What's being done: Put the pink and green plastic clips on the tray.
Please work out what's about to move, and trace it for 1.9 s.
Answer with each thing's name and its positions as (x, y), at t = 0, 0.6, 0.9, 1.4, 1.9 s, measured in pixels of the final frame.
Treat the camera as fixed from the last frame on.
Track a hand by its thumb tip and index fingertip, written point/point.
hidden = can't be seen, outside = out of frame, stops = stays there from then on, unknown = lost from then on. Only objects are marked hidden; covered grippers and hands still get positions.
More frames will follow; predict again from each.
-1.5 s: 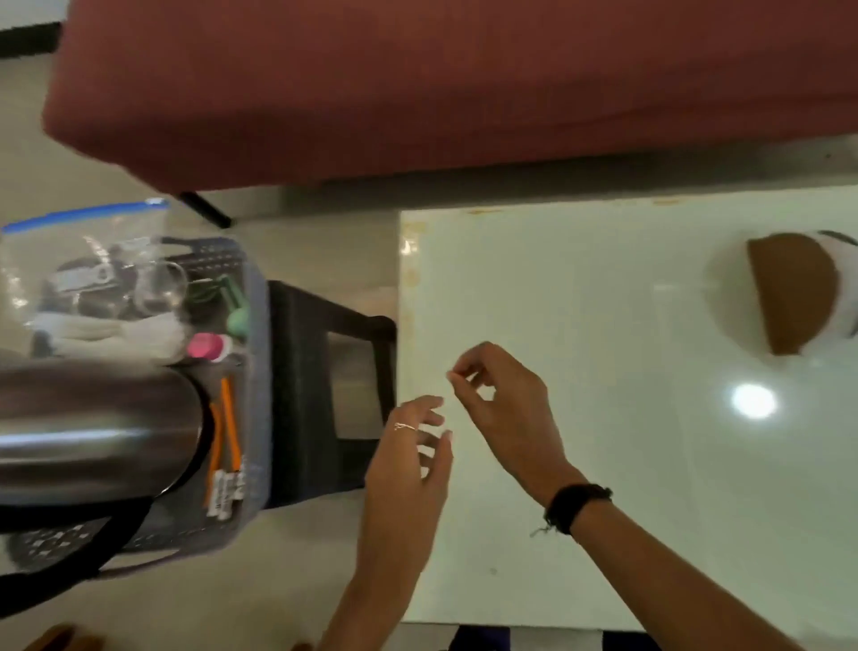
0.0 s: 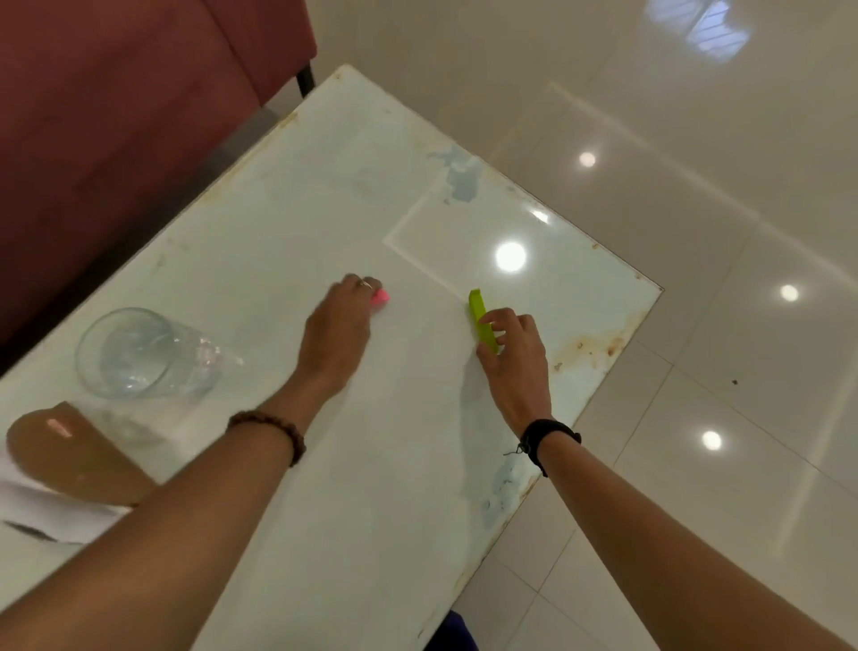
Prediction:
pink plastic clip: (378, 298) outside hidden outside outside
green plastic clip: (481, 321) outside outside outside hidden
left hand: (373, 294)/(376, 286) outside unknown
right hand: (487, 343)/(484, 318) outside outside outside outside

